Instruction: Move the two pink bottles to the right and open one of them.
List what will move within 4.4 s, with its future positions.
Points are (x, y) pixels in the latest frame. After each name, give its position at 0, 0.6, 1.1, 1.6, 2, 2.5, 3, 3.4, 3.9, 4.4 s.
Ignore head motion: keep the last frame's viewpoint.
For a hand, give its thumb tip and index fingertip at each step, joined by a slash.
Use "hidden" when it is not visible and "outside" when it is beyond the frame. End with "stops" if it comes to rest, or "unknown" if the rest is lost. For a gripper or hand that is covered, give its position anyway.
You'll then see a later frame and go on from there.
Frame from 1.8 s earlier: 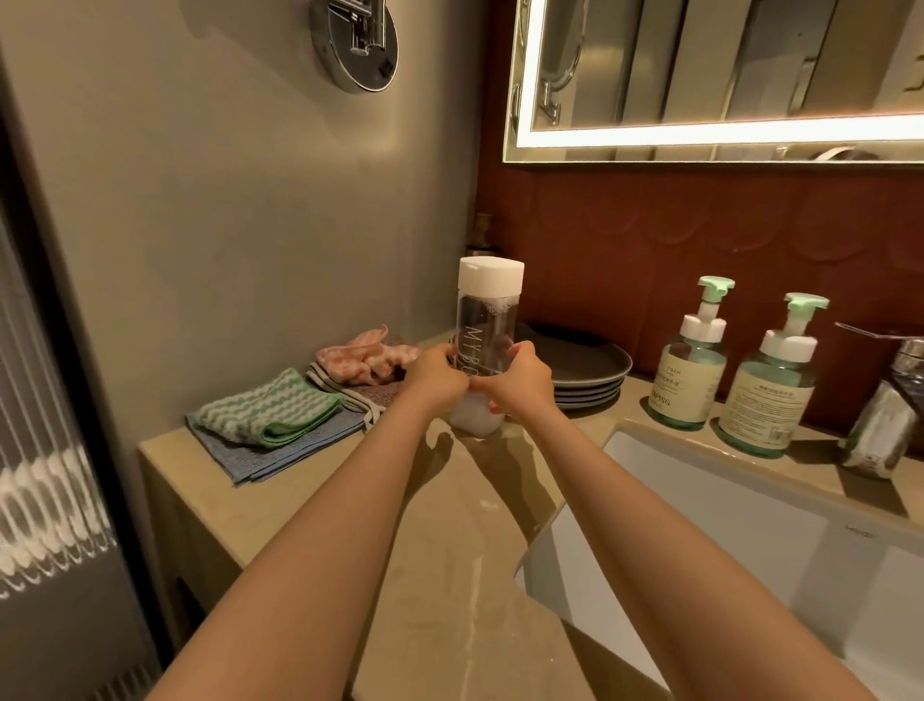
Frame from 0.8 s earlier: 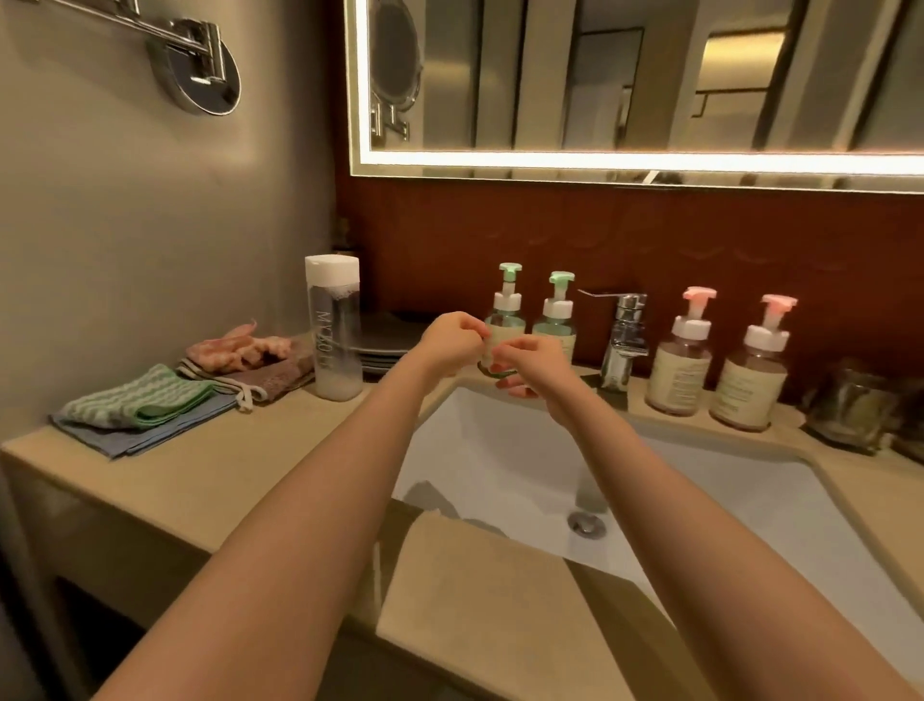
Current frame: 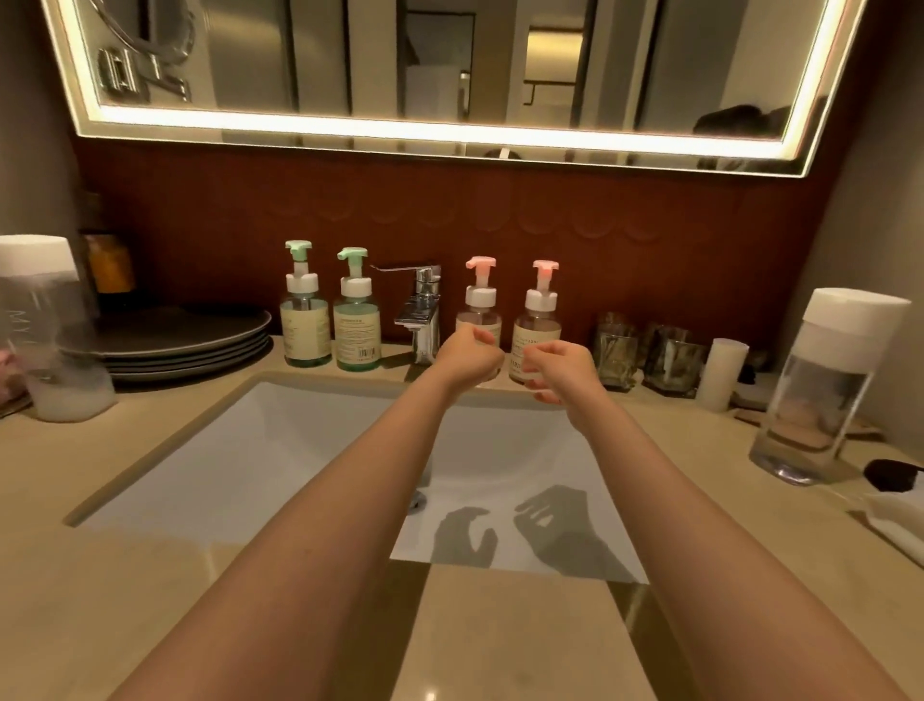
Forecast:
pink soap bottle: (479, 332) (478, 346) (480, 346) (480, 349) (529, 354) (662, 425) (760, 495) (741, 500) (712, 473) (704, 472)
pink soap bottle: (534, 344) (534, 348) (525, 347) (530, 351) (594, 375) (754, 459) (905, 533) stops
pink and white pump head: (481, 283) (481, 284) (483, 283) (484, 281) (536, 272) (681, 323) (805, 383) (777, 386) (749, 367) (749, 365)
left hand: (496, 358)/(496, 339) (497, 328)/(453, 305) (503, 332)/(442, 304) (502, 336)/(470, 324) (574, 340)/(522, 332) (753, 431)/(669, 403) (869, 517)/(770, 462) (799, 515)/(722, 416) (801, 410)/(743, 397) (821, 420)/(772, 398)
right hand: (525, 353)/(524, 351) (523, 333)/(556, 320) (500, 328)/(553, 307) (507, 323)/(558, 312) (571, 343)/(631, 326) (710, 412)/(810, 389) (854, 480)/outside (773, 494)/(865, 427) (694, 458)/(771, 410) (681, 459)/(769, 408)

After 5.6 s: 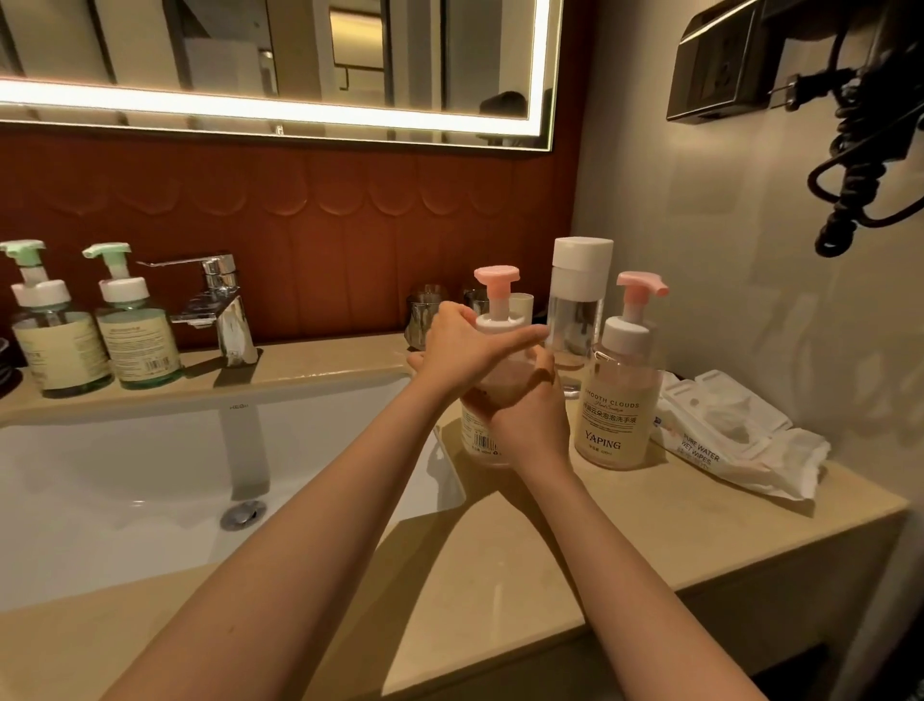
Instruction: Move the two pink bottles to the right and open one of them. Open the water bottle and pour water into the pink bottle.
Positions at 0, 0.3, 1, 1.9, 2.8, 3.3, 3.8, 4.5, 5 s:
pink soap bottle: (494, 402) (504, 401) (505, 400) (524, 391) (540, 379) (538, 378) (538, 385) (541, 436) (541, 436)
pink and white pump head: (498, 304) (514, 306) (442, 179) (484, 383) (495, 394) (495, 394) (495, 394) hidden hidden
clear water bottle with white cap: (576, 315) (576, 315) (576, 315) (576, 315) (578, 308) (561, 279) (485, 230) (448, 395) (442, 440)
white bottle cap: (582, 253) (582, 253) (582, 253) (582, 253) (583, 254) (563, 222) (487, 137) (453, 255) (443, 297)
left hand: (547, 329)/(485, 318) (536, 336)/(509, 317) (470, 211)/(413, 193) (490, 387)/(481, 373) (609, 289)/(564, 291) (586, 239)/(551, 242) (518, 163)/(472, 173) (488, 302)/(448, 296) (506, 351)/(458, 335)
right hand: (459, 385)/(530, 334) (472, 385)/(538, 337) (469, 388)/(542, 336) (487, 374)/(558, 326) (504, 376)/(571, 320) (503, 373)/(570, 319) (506, 376)/(570, 326) (521, 376)/(607, 305) (399, 280)/(474, 248)

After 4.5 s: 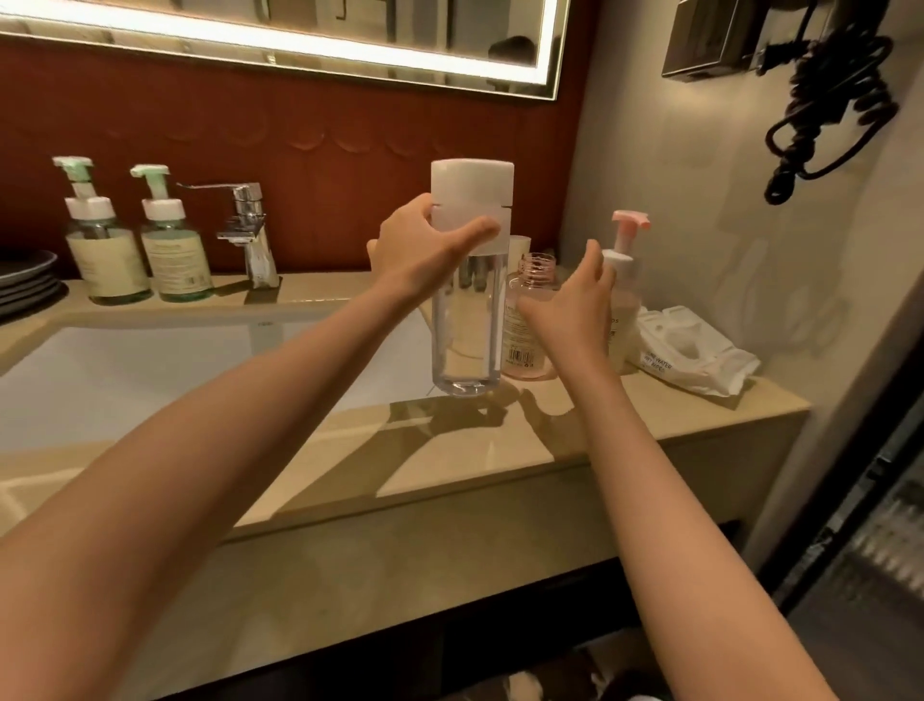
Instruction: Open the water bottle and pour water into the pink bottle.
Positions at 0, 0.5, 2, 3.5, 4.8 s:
clear water bottle with white cap: (469, 280) (460, 315) (471, 318) (503, 322) (580, 325)
white bottle cap: (472, 182) (451, 218) (484, 216) (602, 372) (600, 385)
left hand: (499, 219)/(465, 217) (511, 257)/(472, 250) (514, 285)/(509, 262) (552, 268)/(514, 251) (537, 300)/(507, 264)
right hand: (520, 287)/(591, 233) (431, 197)/(489, 177) (428, 233)/(473, 223) (574, 360)/(607, 350) (547, 296)/(597, 247)

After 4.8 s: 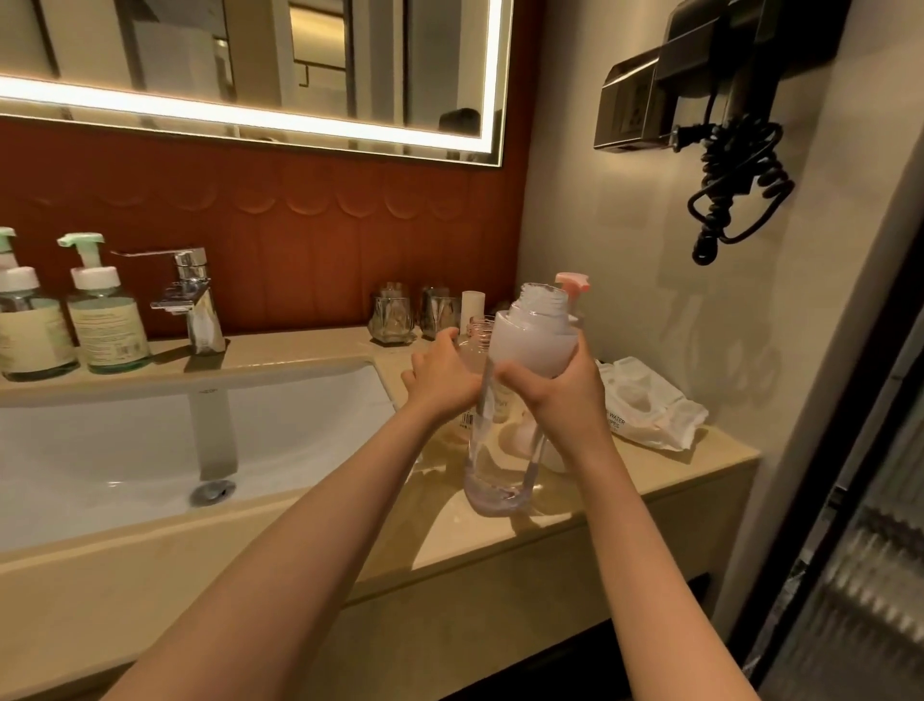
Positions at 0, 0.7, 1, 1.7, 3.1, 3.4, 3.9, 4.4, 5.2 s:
pink soap bottle: (475, 379) (428, 413) (411, 451) (390, 451) stops
clear water bottle with white cap: (520, 402) (509, 410) (517, 423) (522, 398) (534, 365) (543, 366) stops
left hand: (487, 363)/(457, 326) (472, 387)/(429, 347) (453, 434)/(415, 358) (422, 434)/(386, 357) stops
right hand: (492, 364)/(538, 313) (462, 367)/(518, 315) (451, 405)/(496, 327) (453, 421)/(464, 327) (454, 406)/(460, 311) (459, 408)/(459, 312) (461, 407)/(457, 309) stops

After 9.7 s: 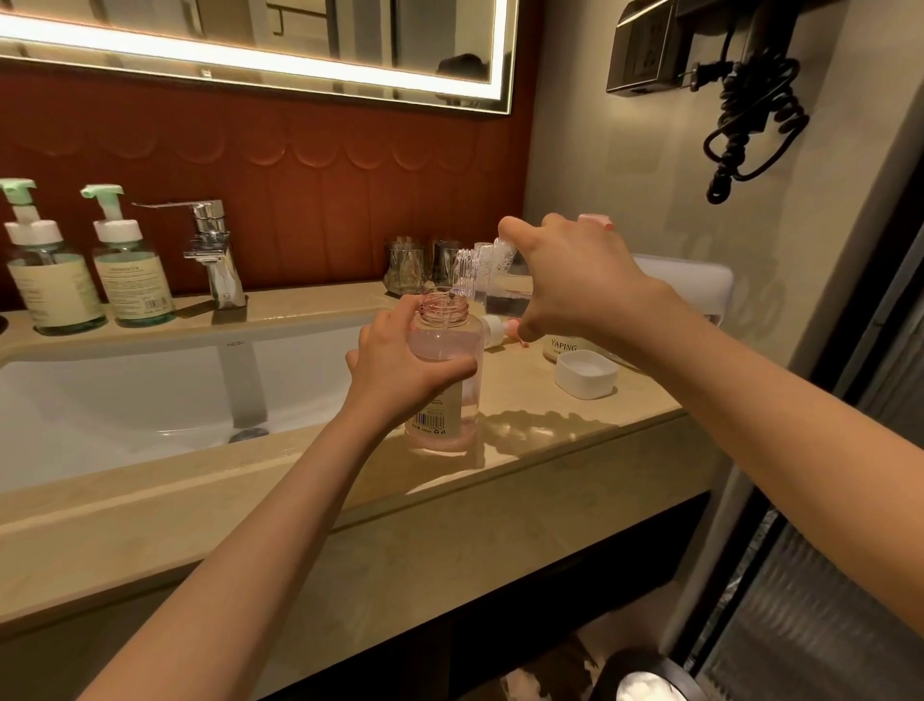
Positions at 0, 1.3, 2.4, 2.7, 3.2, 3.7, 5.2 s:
pink soap bottle: (443, 373) (442, 373) (442, 374) (441, 373) (442, 373) (443, 373) (463, 365)
clear water bottle with white cap: (592, 283) (593, 280) (594, 280) (588, 305) (569, 340) (536, 316) (531, 280)
left hand: (477, 350)/(434, 298) (476, 351)/(433, 296) (477, 352)/(433, 296) (477, 350)/(434, 299) (477, 353)/(436, 301) (477, 352)/(425, 293) (502, 315)/(466, 295)
right hand: (511, 326)/(499, 238) (514, 325)/(495, 234) (511, 322)/(497, 234) (512, 334)/(510, 251) (505, 332)/(520, 273) (500, 291)/(528, 248) (487, 335)/(518, 268)

